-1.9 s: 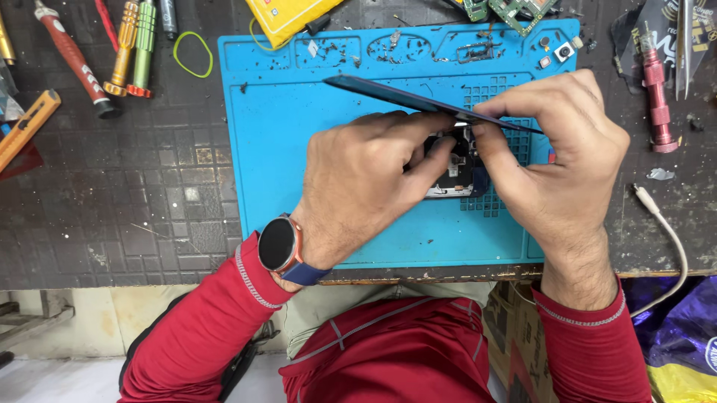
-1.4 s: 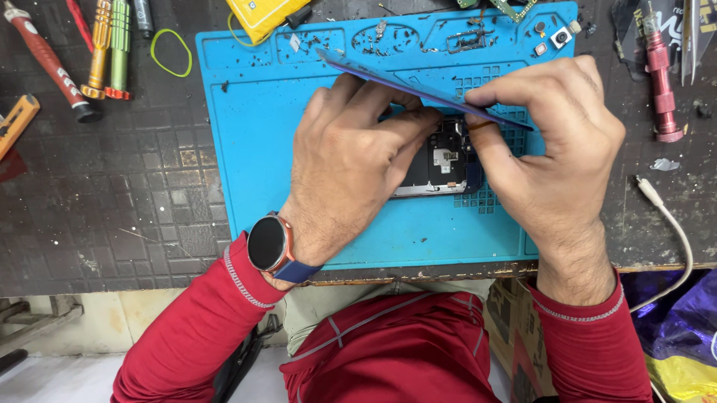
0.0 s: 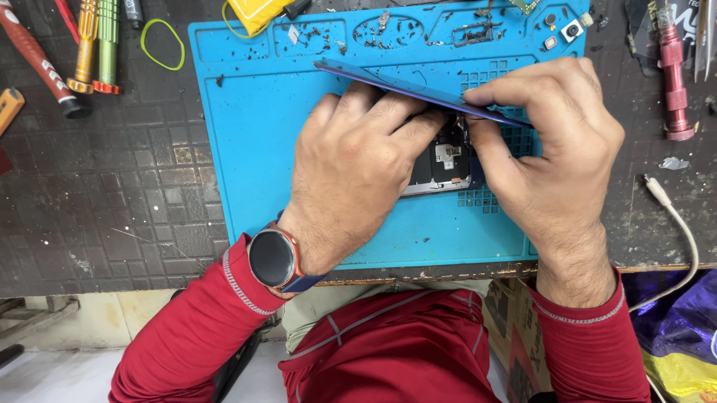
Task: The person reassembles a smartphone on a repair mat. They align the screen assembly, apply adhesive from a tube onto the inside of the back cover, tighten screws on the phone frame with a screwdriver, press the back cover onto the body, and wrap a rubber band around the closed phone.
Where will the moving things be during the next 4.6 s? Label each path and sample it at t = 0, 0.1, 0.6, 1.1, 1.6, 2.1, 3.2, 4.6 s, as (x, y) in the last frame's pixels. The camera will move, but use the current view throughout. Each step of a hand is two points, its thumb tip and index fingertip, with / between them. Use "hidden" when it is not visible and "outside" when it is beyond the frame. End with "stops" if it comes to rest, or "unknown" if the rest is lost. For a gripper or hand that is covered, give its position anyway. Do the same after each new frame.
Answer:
blue phone back cover: (423, 94) (423, 94) (422, 96) (417, 97) (423, 97) (405, 154) (401, 156) (485, 126)
Oppo smartphone body: (420, 166) (420, 166) (420, 166) (420, 166) (420, 166) (420, 166) (399, 159) (485, 125)
left hand: (406, 139)/(439, 111) (410, 139)/(440, 108) (424, 153)/(429, 133) (439, 175)/(422, 141) (431, 192)/(409, 127) (386, 215)/(354, 85) (377, 219)/(373, 110) (448, 153)/(446, 108)
right hand: (491, 119)/(488, 103) (492, 121)/(489, 103) (484, 119)/(487, 106) (487, 123)/(480, 108) (495, 121)/(487, 109) (483, 167)/(471, 140) (460, 198)/(470, 102) (526, 125)/(532, 116)

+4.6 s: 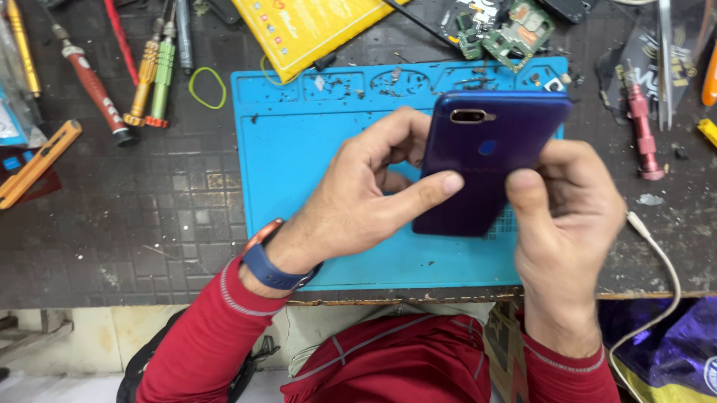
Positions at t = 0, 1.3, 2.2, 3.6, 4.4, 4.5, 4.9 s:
blue phone back cover: (482, 166) (415, 207) (411, 192) (461, 207) (459, 210) (459, 212) (461, 186)
Oppo smartphone body: (482, 166) (415, 202) (411, 186) (461, 212) (460, 213) (460, 215) (461, 200)
left hand: (450, 187)/(449, 149) (411, 216)/(391, 188) (415, 186)/(400, 137) (447, 226)/(443, 195) (446, 224)/(445, 205) (445, 226)/(445, 206) (440, 201)/(438, 179)
right hand: (516, 166)/(522, 158) (443, 227)/(470, 208) (494, 215)/(486, 213) (499, 213)/(514, 205) (476, 219)/(485, 202) (475, 220)/(487, 205) (498, 205)/(539, 169)

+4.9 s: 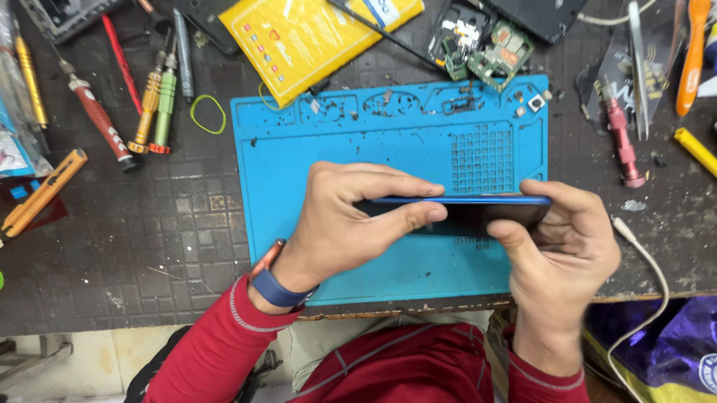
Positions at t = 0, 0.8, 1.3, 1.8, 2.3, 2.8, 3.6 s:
Oppo smartphone body: (454, 214) (414, 241) (404, 216) (395, 214) (406, 232) (402, 240) (409, 256)
yellow-green rubber band: hidden hidden hidden hidden (460, 156) (503, 170) (541, 225)
left hand: (434, 215)/(431, 194) (422, 216)/(473, 203) (411, 191)/(458, 166) (399, 171)/(446, 150) (405, 176)/(463, 160) (397, 177)/(457, 192) (435, 225)/(470, 227)
right hand: (490, 216)/(527, 180) (551, 132)/(533, 95) unknown

